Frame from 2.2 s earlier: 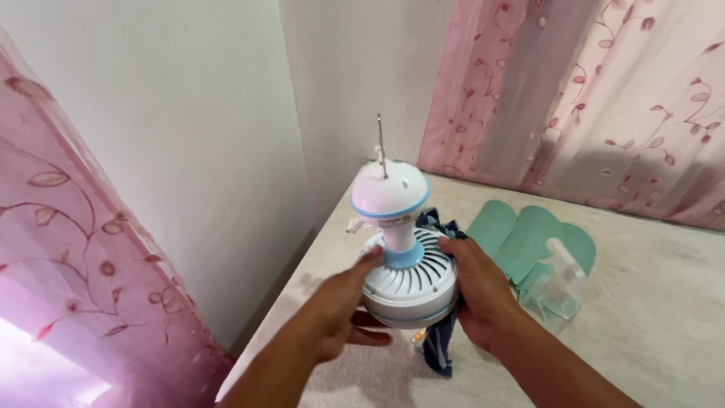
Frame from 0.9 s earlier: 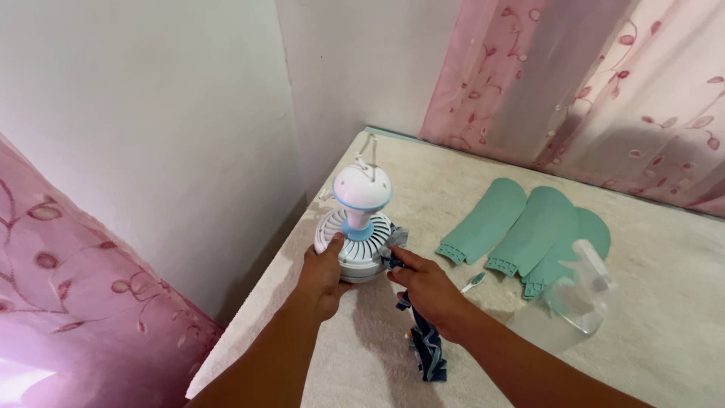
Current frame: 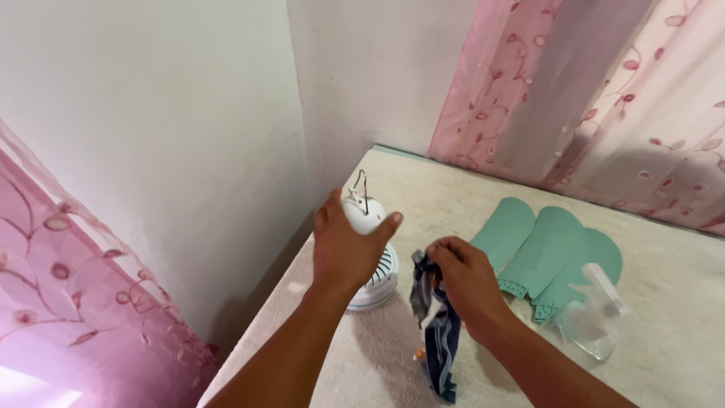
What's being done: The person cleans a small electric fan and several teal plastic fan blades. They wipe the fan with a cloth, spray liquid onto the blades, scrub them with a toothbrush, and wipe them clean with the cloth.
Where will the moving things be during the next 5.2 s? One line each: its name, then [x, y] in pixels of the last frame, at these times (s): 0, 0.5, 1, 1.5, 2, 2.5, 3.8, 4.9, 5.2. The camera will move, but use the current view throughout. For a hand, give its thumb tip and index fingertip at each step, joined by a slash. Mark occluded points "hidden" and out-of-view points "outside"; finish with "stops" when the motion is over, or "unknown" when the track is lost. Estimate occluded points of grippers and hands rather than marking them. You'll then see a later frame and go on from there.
white and blue fan body: [368, 258] [374, 270] [375, 280] [372, 284] [361, 286] [361, 286] [368, 292] [366, 295] [359, 289]
blue checked cloth: [438, 321] [424, 298] [422, 316] [426, 323] [421, 318] [381, 285] [354, 228] [354, 240] [354, 261]
left hand: [393, 222]/[331, 194] [395, 242]/[344, 207] [396, 255]/[350, 212] [396, 258]/[347, 213] [363, 263]/[320, 254] [356, 251]/[381, 254] [333, 220]/[336, 220] [337, 232]/[338, 241] [338, 248]/[338, 276]
right hand: [431, 248]/[423, 255] [408, 228]/[393, 202] [382, 209]/[370, 212] [397, 241]/[402, 233] [400, 228]/[408, 238] [374, 274]/[365, 268] [373, 253]/[387, 214] [375, 255]/[392, 213] [387, 274]/[414, 217]

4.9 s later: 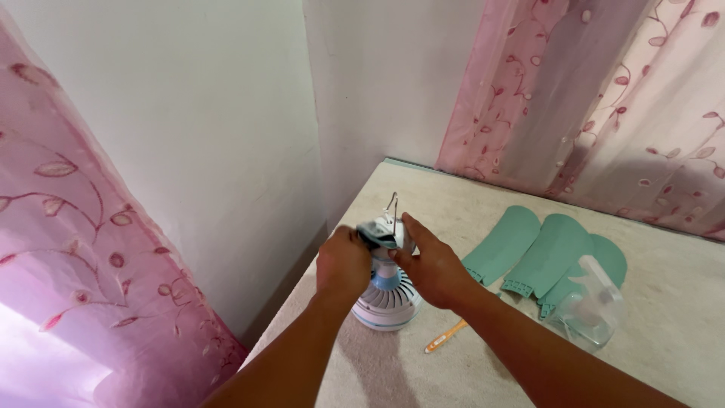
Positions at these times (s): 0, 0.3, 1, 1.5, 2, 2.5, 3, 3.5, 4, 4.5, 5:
white and blue fan body: [385, 277] [379, 271] [379, 271] [390, 277] [382, 246] [387, 249] [380, 246] [374, 250] stops
blue checked cloth: [372, 239] [371, 257] [421, 271] [424, 264] [413, 244] [431, 250] [426, 258] [426, 239] [483, 224] [586, 219] [567, 270]
clear spray bottle: [586, 309] [586, 309] [586, 309] [586, 309] [586, 309] [586, 309] [586, 309] [586, 309] [586, 309] [586, 309] [614, 319]
left hand: [356, 232]/[356, 241] [357, 244]/[357, 271] [399, 247]/[413, 265] [415, 249]/[357, 222] [405, 234]/[360, 200] [406, 231]/[358, 196] [402, 231]/[352, 210] [424, 231]/[435, 243] [494, 222]/[498, 252] [580, 310]/[517, 268] [603, 362]/[545, 295]
right hand: [391, 252]/[406, 215] [402, 270]/[426, 219] [419, 268]/[407, 263] [428, 248]/[415, 246] [416, 231]/[402, 229] [433, 232]/[423, 233] [439, 234]/[425, 240] [425, 251]/[412, 244] [480, 207]/[472, 221] [577, 212]/[570, 219] [566, 237]/[565, 279]

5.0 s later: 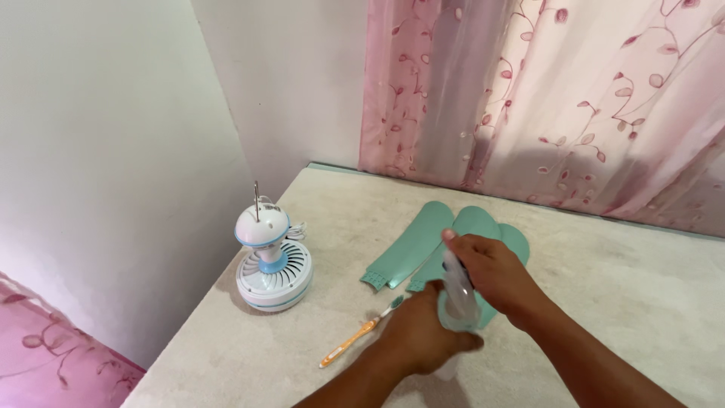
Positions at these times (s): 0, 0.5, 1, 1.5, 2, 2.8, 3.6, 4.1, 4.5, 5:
blue checked cloth: [453, 263] [572, 273] [608, 327] [615, 319] [544, 348] [466, 292] [500, 299] [551, 354] stops
clear spray bottle: [458, 308] [491, 279] [576, 274] [586, 286] [574, 281] [574, 281] [574, 281] [574, 281] [570, 285] [557, 326]
teal fan blade: [410, 245] [410, 245] [410, 245] [410, 245] [410, 245] [417, 247] [419, 236] [484, 230] [494, 211] [466, 181]
left hand: [480, 348]/[443, 288] [513, 279]/[447, 252] [600, 301]/[528, 245] [566, 329]/[519, 279] [437, 300]/[409, 271] [396, 299]/[387, 289] [424, 276]/[406, 277] [479, 269]/[474, 260] [477, 249]/[482, 242] [438, 214]/[461, 223]
right hand: [448, 232]/[454, 271] [513, 295]/[502, 262] [544, 307]/[571, 280] [550, 301]/[593, 293] [507, 337]/[513, 348] [444, 318]/[445, 299] [483, 312]/[477, 305] [594, 300]/[602, 323] [559, 259]/[581, 240] [507, 288]/[490, 265]

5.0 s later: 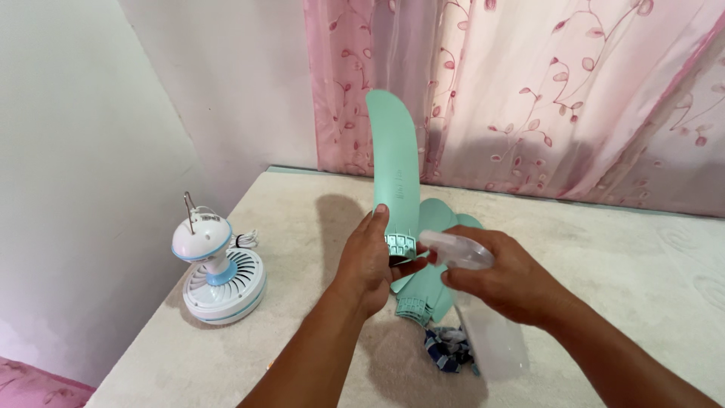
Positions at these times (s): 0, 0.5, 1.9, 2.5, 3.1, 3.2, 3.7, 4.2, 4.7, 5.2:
clear spray bottle: [485, 311] [484, 321] [460, 299] [459, 315] [466, 324] [469, 326] [505, 298] [525, 264] stops
teal fan blade: [395, 172] [404, 199] [418, 201] [426, 188] [416, 226] [413, 223] [433, 224] [444, 228] [431, 244] [390, 233]
left hand: [378, 208]/[405, 215] [405, 233]/[406, 226] [429, 237]/[421, 249] [409, 217]/[403, 220] [398, 227]/[427, 252] [401, 233]/[424, 254] [419, 256]/[429, 255] [425, 249]/[426, 259] [407, 257]/[416, 254] [376, 248]/[394, 247]
right hand: [445, 276]/[431, 255] [442, 273]/[439, 258] [453, 257]/[443, 232] [445, 269]/[432, 250] [439, 293]/[415, 262] [436, 296]/[420, 274] [472, 249]/[469, 238] [521, 234]/[550, 218] [448, 238]/[468, 195] [389, 310]/[373, 283]

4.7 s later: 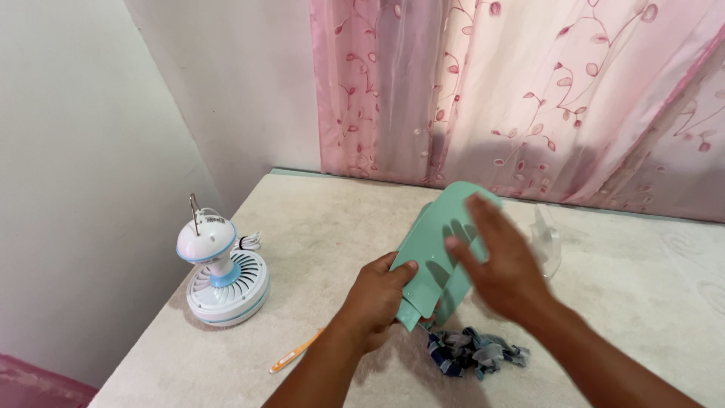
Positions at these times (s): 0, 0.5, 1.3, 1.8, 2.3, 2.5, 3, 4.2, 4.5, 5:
teal fan blade: [437, 249] [397, 237] [417, 238] [388, 255] [382, 259] [375, 247] [360, 223] [350, 244] [332, 238] [325, 248]
orange and white toothbrush: [298, 352] [298, 352] [298, 352] [326, 328] [333, 314] [338, 306] [352, 280] [308, 246] [263, 289] [308, 247]
left hand: [413, 261]/[422, 259] [382, 253]/[399, 251] [370, 269]/[379, 269] [320, 351]/[324, 333] [360, 294]/[374, 291] [361, 276]/[378, 290] [350, 276]/[352, 269] [301, 290]/[315, 249] [286, 274]/[301, 242] [270, 288]/[283, 252]
right hand: [453, 243]/[474, 200] [394, 315]/[378, 287] [407, 248]/[404, 255] [396, 282]/[393, 264] [400, 276]/[391, 283] [388, 256]/[385, 255] [397, 265]/[398, 257] [395, 258]/[385, 227] [364, 304]/[351, 272] [396, 250]/[384, 225]

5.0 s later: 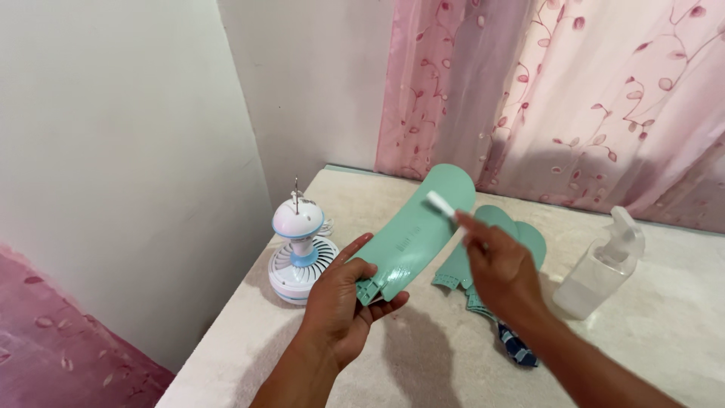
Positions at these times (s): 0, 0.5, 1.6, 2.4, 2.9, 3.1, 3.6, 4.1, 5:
teal fan blade: [415, 235] [413, 236] [439, 234] [416, 279] [417, 278] [420, 276] [415, 237] [446, 209] [450, 215]
orange and white toothbrush: [459, 220] [453, 243] [475, 230] [453, 234] [446, 231] [476, 195] [458, 269] [479, 221] [461, 241]
left hand: [367, 267]/[369, 237] [375, 266]/[371, 239] [409, 280]/[399, 259] [411, 263]/[414, 242] [409, 268]/[415, 246] [410, 272]/[415, 252] [403, 224]/[401, 214] [457, 241]/[428, 228] [455, 246]/[463, 245]
right hand: [476, 241]/[461, 218] [473, 273]/[461, 244] [456, 238]/[482, 205] [462, 244]/[451, 229] [456, 245]/[445, 227] [485, 204]/[479, 189] [439, 266]/[428, 281] [463, 225]/[449, 233] [465, 251]/[455, 231]

